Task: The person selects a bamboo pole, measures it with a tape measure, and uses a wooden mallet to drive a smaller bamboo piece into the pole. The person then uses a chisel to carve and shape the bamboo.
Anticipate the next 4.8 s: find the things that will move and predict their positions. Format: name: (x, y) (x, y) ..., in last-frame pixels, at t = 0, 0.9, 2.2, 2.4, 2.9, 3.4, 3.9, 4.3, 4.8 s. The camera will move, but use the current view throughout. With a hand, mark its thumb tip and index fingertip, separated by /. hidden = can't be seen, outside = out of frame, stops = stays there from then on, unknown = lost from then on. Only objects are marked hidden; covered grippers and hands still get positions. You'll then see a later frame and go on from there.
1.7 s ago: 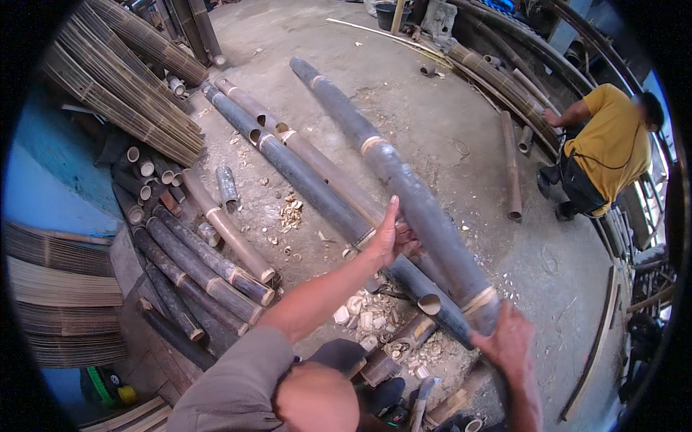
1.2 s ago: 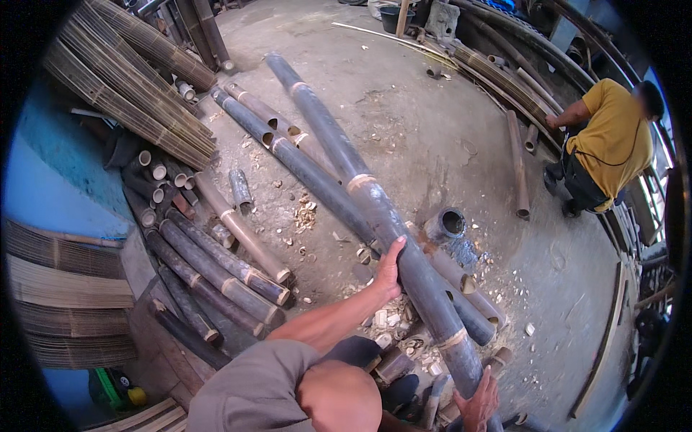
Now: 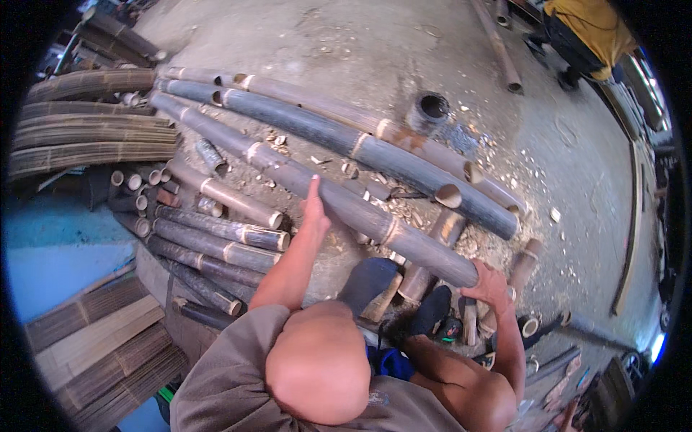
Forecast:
long grey bamboo pole without holes: (322, 194) (329, 198) (332, 199) (332, 201) (323, 196) (344, 211) (346, 211) (341, 207) (324, 200)
left hand: (313, 177)/(320, 183) (308, 172)/(313, 183) (304, 167)/(309, 173) (304, 165)/(307, 174) (301, 170)/(310, 174) (292, 170)/(311, 171) (296, 168)/(312, 171) (294, 167)/(306, 172) (302, 167)/(300, 178)
right hand: (460, 291)/(471, 259) (467, 291)/(486, 267) (461, 292)/(476, 267) (460, 294)/(472, 266) (460, 295)/(476, 271) stops

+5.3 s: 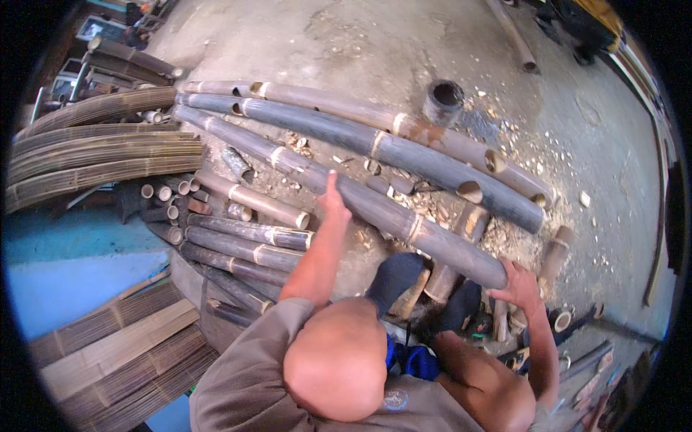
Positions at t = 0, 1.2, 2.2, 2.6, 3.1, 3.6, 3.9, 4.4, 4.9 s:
long grey bamboo pole without holes: (348, 194) (341, 187) (362, 203) stops
dark blue-black bamboo pole with holes: (373, 143) (373, 143) (373, 143) (373, 143) (383, 157) (380, 121) (376, 117) (374, 108) (378, 93)
light brown bamboo pole with holes: (395, 122) (395, 122) (395, 122) (395, 122) (395, 122) (408, 101) (425, 99) (395, 86) (399, 69)
black-stained cylindrical cup: (443, 102) (443, 102) (443, 102) (443, 102) (442, 104) (442, 64) (424, 80) (416, 139) (396, 125)
left hand: (330, 171)/(331, 184) (429, 254)/(448, 223) (417, 254)/(438, 221) (426, 254)/(442, 219) (445, 124)/(440, 79) (443, 76)/(431, 39) (423, 95)/(415, 50) (412, 157)/(410, 111) (396, 144)/(391, 101)
right hand: (490, 292)/(504, 257) (471, 285)/(489, 281) (447, 272)/(460, 282) (547, 209)/(554, 214) (540, 196)/(547, 198) (547, 154)/(546, 152) (545, 146)/(548, 147) (550, 140)/(549, 141) (535, 125)/(543, 124)

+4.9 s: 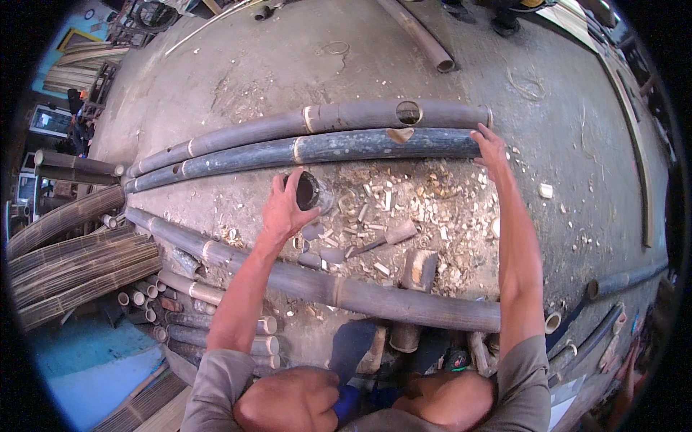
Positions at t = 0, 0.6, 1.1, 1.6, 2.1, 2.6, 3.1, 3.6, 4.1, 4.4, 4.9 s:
long grey bamboo pole without holes: (297, 281) (297, 281) (297, 281) (297, 281) (297, 281) (297, 281) (286, 271) (296, 262) (271, 273) (271, 277) (262, 277)
dark blue-black bamboo pole with holes: (297, 150) (308, 140) (303, 151) (301, 153) (302, 143) stops
short notched bamboo support block: (414, 292) (414, 292) (414, 292) (414, 292) (414, 292) (414, 292) (418, 290) (423, 274) stops
left hand: (316, 213)/(299, 169) (323, 202)/(294, 166) (328, 210)/(291, 166) (322, 214)/(292, 167) (320, 199)/(292, 162) (358, 287)/(350, 242) (354, 304)/(359, 268) (347, 276)/(333, 242) (257, 264)/(272, 255) (251, 253)/(271, 249) (242, 261)/(264, 251)
right hand: (472, 132)/(482, 124) (485, 119)/(493, 108) (488, 140)/(498, 131) (493, 147)/(502, 140) (520, 203)/(527, 191) (437, 343)/(446, 332) (403, 324)/(431, 310) (448, 292)/(463, 268) (464, 325)/(469, 289) (453, 340)/(458, 307) (430, 346)/(429, 318)

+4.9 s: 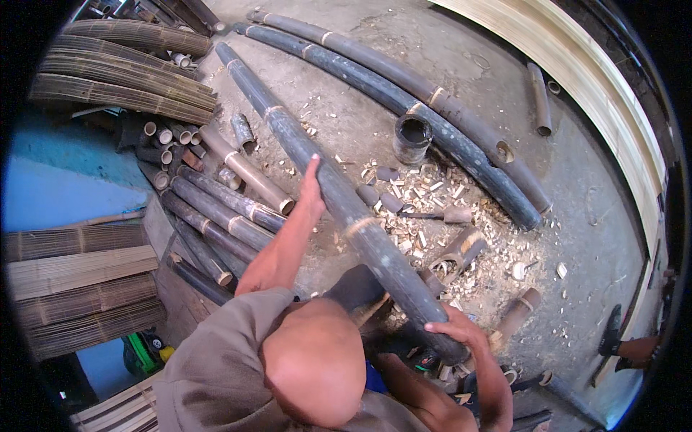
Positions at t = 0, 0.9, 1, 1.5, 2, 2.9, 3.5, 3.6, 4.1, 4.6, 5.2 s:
long grey bamboo pole without holes: (324, 178) (298, 177) (297, 175) (300, 176) (308, 173) (358, 190) (372, 197) (371, 197) (366, 192) (373, 196) (375, 202)
short notched bamboo support block: (452, 260) (452, 260) (452, 260) (452, 260) (452, 260) (452, 260) (452, 260) (452, 260) (452, 260) (447, 267) (461, 277)
left hand: (308, 157)/(325, 164) (335, 214)/(322, 218) (336, 215)/(322, 218) (332, 215)/(328, 216) (329, 208)/(337, 214) (392, 251)/(400, 213) (409, 266)/(435, 238) stops
right hand: (423, 327)/(426, 306) (363, 303)/(367, 287) (364, 302)/(367, 287) (360, 301)/(369, 276) (373, 290)/(377, 273) (422, 297)/(449, 273) (443, 295)/(459, 277) (442, 296)/(458, 279) (439, 296)/(457, 284) (398, 295)/(430, 295) (423, 362)/(432, 366)

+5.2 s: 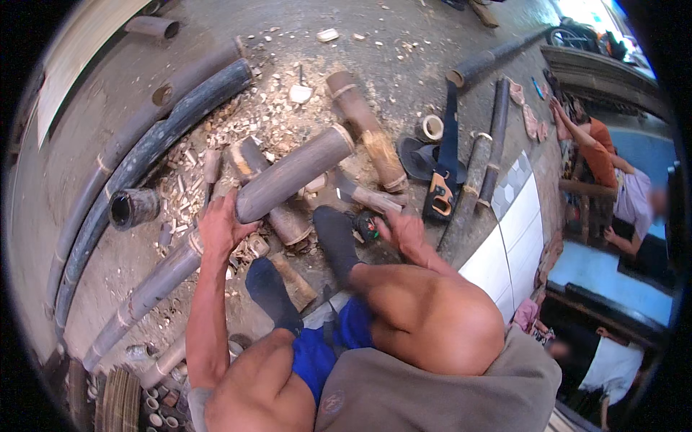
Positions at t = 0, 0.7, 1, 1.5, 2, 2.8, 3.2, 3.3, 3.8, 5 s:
green and black tape measure: (369, 226) (361, 220) (370, 210) (342, 224) (297, 235) (265, 242) (234, 241) (233, 241) (236, 234) (235, 232)
small carving knife: hidden hidden hidden hidden hidden hidden hidden hidden (376, 187) (297, 193)
left hand: (255, 227)/(235, 190) (278, 225)/(256, 185) (300, 243)/(282, 201) (337, 253)/(316, 189) (312, 257)/(288, 209) (279, 252)/(276, 217) (245, 248)/(241, 213) (244, 248)/(240, 213) (248, 244)/(240, 212) (250, 242)/(239, 211)
right hand: (376, 225)/(387, 212) (359, 225)/(364, 212) (367, 209)/(379, 205) (347, 189)/(348, 219) (310, 218)/(304, 221) (334, 182)/(338, 185) (354, 133)/(354, 137) (353, 136)/(354, 138) (362, 191)/(361, 172) (299, 205)/(303, 202)

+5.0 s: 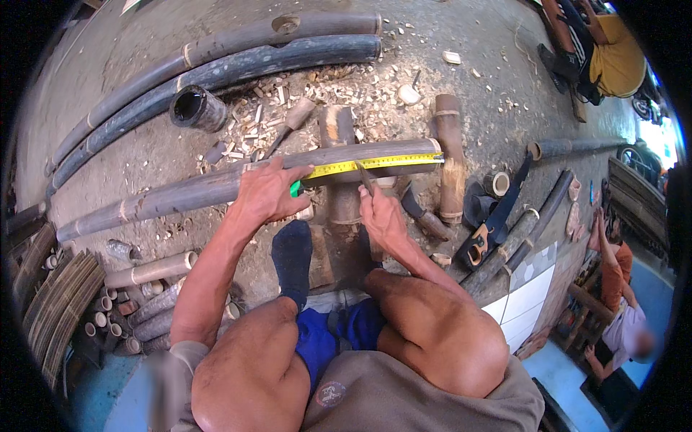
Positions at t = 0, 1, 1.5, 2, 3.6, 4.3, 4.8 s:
green and black tape measure: (294, 187) (304, 209) (252, 234) (221, 251) stops
small carving knife: (365, 180) (372, 194) (458, 209) (582, 303) (353, 188) (355, 183) (362, 220)
left hand: (303, 203)/(306, 169) (307, 226)/(315, 192) (262, 246)/(244, 219) (198, 235)/(180, 209) (343, 179)/(315, 164) (345, 175)/(317, 158) (332, 194)/(314, 155)
right hand: (363, 192)/(366, 191) (371, 203)/(376, 204) (449, 215)/(440, 220) (575, 310)/(568, 289) (351, 195)/(356, 200) (351, 192)/(358, 195) (357, 238)/(364, 240)

